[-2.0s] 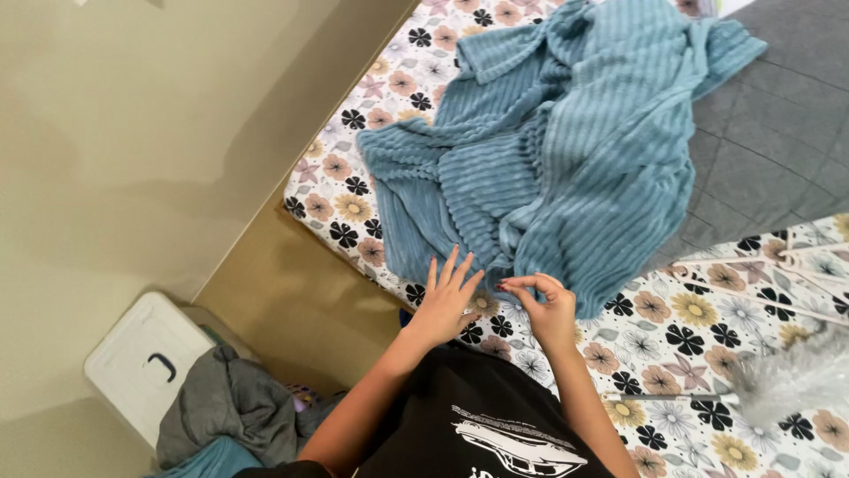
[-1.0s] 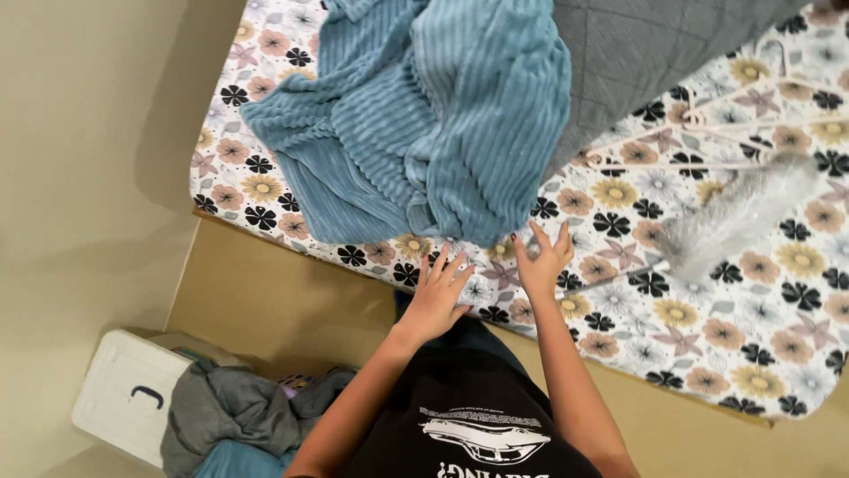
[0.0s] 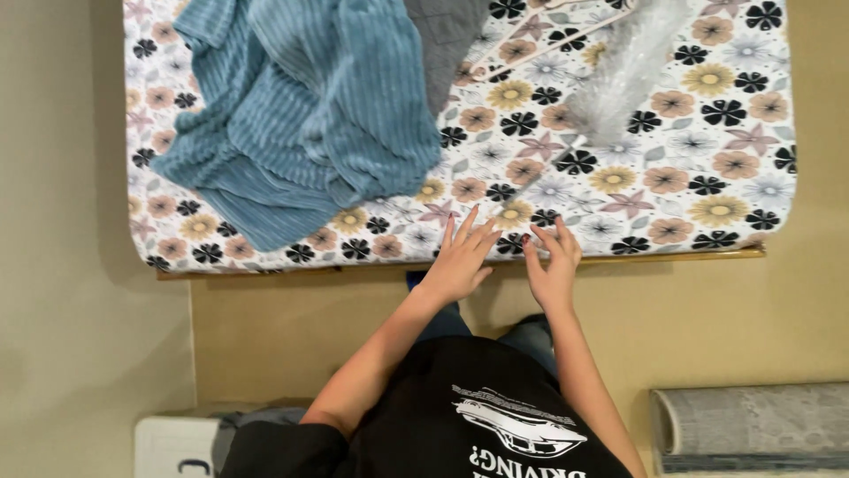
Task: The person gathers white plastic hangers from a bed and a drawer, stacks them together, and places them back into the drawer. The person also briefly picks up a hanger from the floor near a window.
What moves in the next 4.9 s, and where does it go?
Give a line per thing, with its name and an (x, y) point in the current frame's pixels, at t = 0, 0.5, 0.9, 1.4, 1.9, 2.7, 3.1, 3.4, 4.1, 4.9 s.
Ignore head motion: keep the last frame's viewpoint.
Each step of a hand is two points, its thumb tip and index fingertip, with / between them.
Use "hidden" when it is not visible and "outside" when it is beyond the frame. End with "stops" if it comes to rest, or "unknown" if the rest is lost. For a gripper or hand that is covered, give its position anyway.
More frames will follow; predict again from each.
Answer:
left hand: (489, 272)/(498, 233) (636, 295)/(638, 252) (669, 227)/(685, 171) (779, 178)/(785, 122) outside outside (779, 3)/outside (734, 19)/(703, 15) outside outside
right hand: (525, 245)/(532, 228) (655, 285)/(650, 262) (725, 231)/(720, 200) (833, 171)/(816, 140) outside outside outside outside outside outside

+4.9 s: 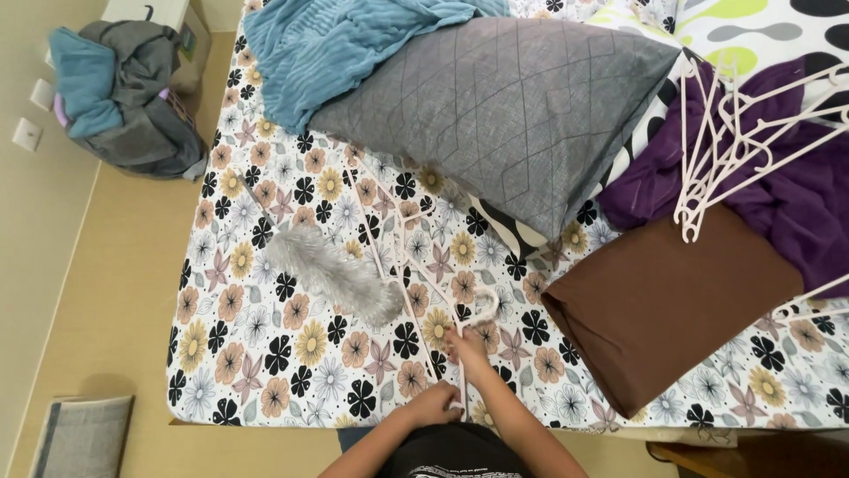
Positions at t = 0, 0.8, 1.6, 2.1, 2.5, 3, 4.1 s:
white plastic hanger: (436, 325) (316, 299) (276, 324) (287, 295) (290, 293) (292, 337) (352, 380)
white plastic hanger: (381, 226) (381, 226) (381, 226) (383, 222) (392, 233) (381, 273) (355, 384)
left hand: (460, 414)/(456, 401) (367, 366)/(339, 306) (285, 288)/(303, 283) (300, 274)/(318, 270) (318, 265)/(333, 258) (297, 268)/(322, 265) (369, 381)/(376, 355)
right hand: (448, 331)/(446, 333) (360, 357)/(364, 334) (396, 298)/(395, 294) (405, 286)/(418, 284) (427, 290)/(427, 286) (422, 348)/(422, 337) (376, 476)/(387, 452)

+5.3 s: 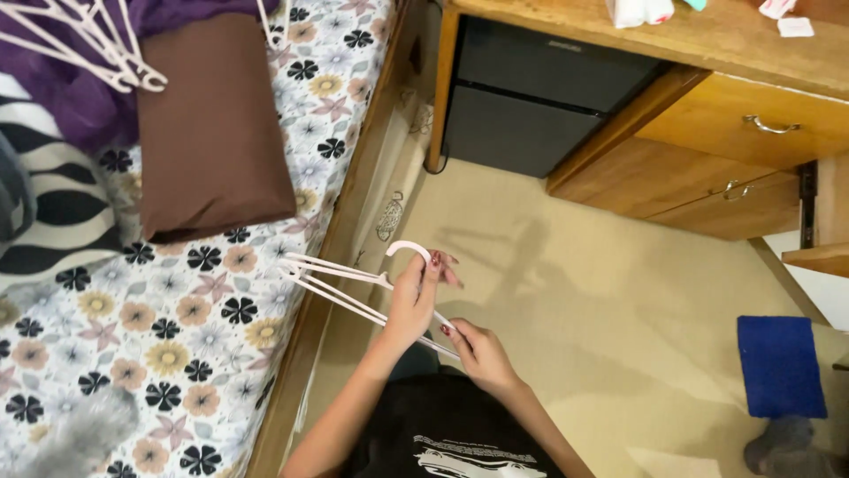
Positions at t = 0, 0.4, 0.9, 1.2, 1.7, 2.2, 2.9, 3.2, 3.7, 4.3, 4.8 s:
white plastic hanger: (378, 299) (400, 211) (436, 160) (529, 160) (678, 188) (713, 192) (775, 135) (802, 116) (797, 138) (807, 165) (781, 196)
white plastic hanger: (378, 304) (407, 183) (456, 115) (572, 118) (755, 155) (790, 161) outside outside outside (843, 149) (806, 184)
wooden drawer with white interior: (756, 122) (756, 122) (756, 122) (756, 122) (756, 122) (761, 120) (776, 152) (760, 177) (785, 167) stops
left hand: (437, 264)/(449, 262) (469, 169)/(478, 181) (502, 98)/(511, 109) (569, 92)/(576, 99) (695, 125)/(700, 128) (712, 137)/(715, 136) (808, 63)/(813, 65) (848, 41)/outside outside outside/(836, 103) (731, 167)/(692, 146)
right hand: (451, 332)/(446, 328) (475, 244)/(471, 238) (519, 175)/(511, 172) (601, 164)/(588, 166) (714, 132)/(729, 109) (719, 142)/(734, 125) (743, 196)/(746, 192) (745, 245)/(737, 241) outside outside outside

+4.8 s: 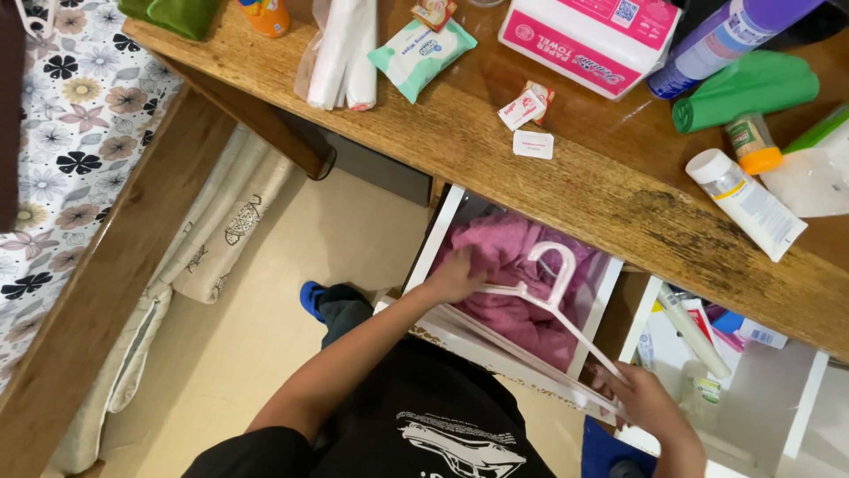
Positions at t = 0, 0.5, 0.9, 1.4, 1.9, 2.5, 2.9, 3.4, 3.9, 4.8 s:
white plastic hanger: (531, 325) (552, 346) (551, 325) (539, 294) (548, 301) (526, 291) (530, 282) (524, 269) (524, 269) hidden
white plastic hanger: (528, 329) (549, 349) (548, 328) (536, 297) (546, 302) (528, 293) (532, 285) (527, 272) (527, 272) hidden
pink cloth: (511, 281) (520, 282) (521, 264) (518, 266) (520, 267) (521, 273) (508, 262) (508, 262) (508, 262) hidden
left hand: (488, 280)/(469, 243) (501, 254)/(449, 233) (486, 223)/(491, 219) (469, 173)/(485, 169) (493, 219)/(495, 208) (522, 243)/(499, 201) (528, 234)/(504, 217) (492, 268)/(465, 201) (267, 249)/(196, 191) (28, 209)/outside
right hand: (603, 372)/(599, 384) (620, 398)/(612, 415) (612, 387)/(599, 401) (582, 342)/(565, 345) (603, 347)/(583, 348) (524, 321)/(521, 334) (524, 306)/(527, 318) (533, 288)/(563, 284) (235, 273)/(247, 231) outside/(6, 175)

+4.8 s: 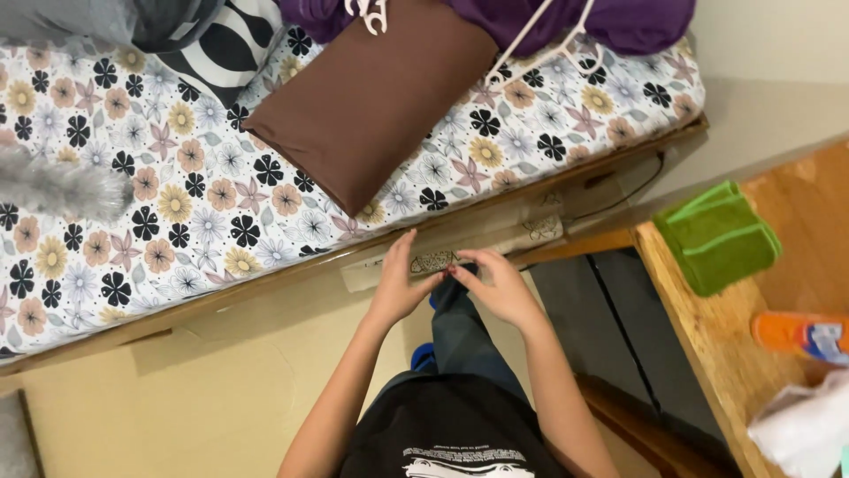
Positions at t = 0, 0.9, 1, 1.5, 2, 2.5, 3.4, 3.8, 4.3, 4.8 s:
white plastic hanger: (547, 37) (547, 37) (547, 37) (562, 42) (566, 45) (519, 0) (332, 72) (318, 128) (300, 176) (291, 171)
white plastic hanger: hidden outside outside outside outside (413, 15) (387, 53) stops
pair of white plastic hangers: hidden outside outside outside outside (360, 26) (335, 60) stops
left hand: (441, 278)/(413, 230) (403, 22)/outside (390, 10)/outside (390, 9)/outside (384, 5)/outside (393, 77)/(373, 54) (336, 73)/(352, 68) (294, 108)/(331, 98) (347, 133)/(304, 96) (293, 143)/(311, 160)
right hand: (457, 272)/(461, 254) (461, 93)/(470, 88) (465, 84)/(481, 75) (475, 56)/(487, 59) (492, 68)/(504, 75) (487, 41)/(489, 43) (353, 136)/(354, 115) (369, 167)/(361, 166) (349, 218)/(349, 207) (354, 130)/(355, 111)

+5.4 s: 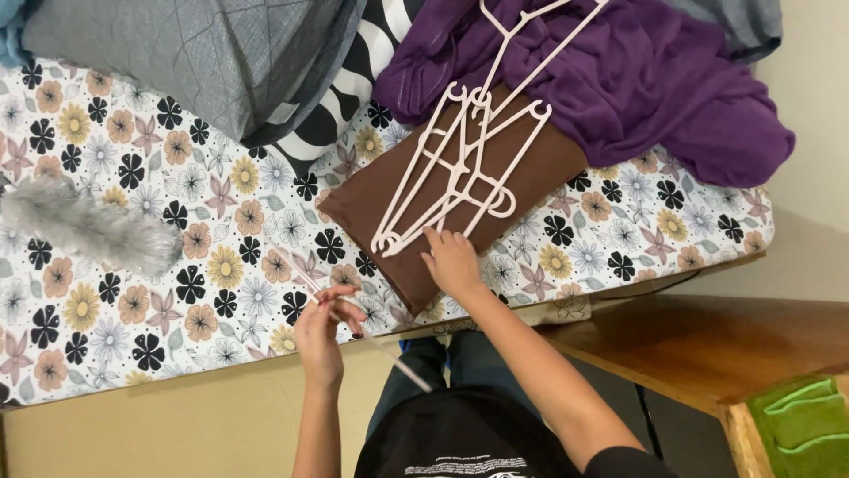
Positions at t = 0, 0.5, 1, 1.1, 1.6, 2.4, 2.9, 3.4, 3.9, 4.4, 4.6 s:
white plastic hanger: (348, 319) (366, 268) (389, 268) (383, 265) (362, 273) (394, 297) (316, 333) (317, 343) (367, 297) (388, 382) (445, 389)
white plastic hanger: (488, 166) (514, 178) (514, 172) (518, 170) (574, 164) (460, 223) (321, 330) (324, 346) (377, 290) (393, 362) (446, 367)
pair of white plastic hangers: (432, 170) (432, 170) (465, 188) (463, 182) (426, 185) (428, 214) (428, 214) (417, 191) (455, 247) outside outside
left hand: (321, 302)/(349, 290) (397, 273)/(391, 249) (454, 283)/(451, 246) (445, 282)/(444, 262) (419, 251)/(405, 222) (400, 299)/(412, 249) (340, 289)/(344, 263) (318, 311)/(335, 295) (361, 294)/(394, 272) (449, 354)/(468, 335) (497, 409)/(493, 371)
right hand: (426, 255)/(429, 226) (526, 232)/(545, 216) (527, 236)/(515, 238) (540, 236)/(527, 237) (598, 255)/(578, 246) (505, 316)/(485, 314) (488, 239)/(486, 230) (483, 192)/(501, 187) (554, 216)/(544, 215) (499, 370)/(510, 368) (491, 396)/(514, 379)

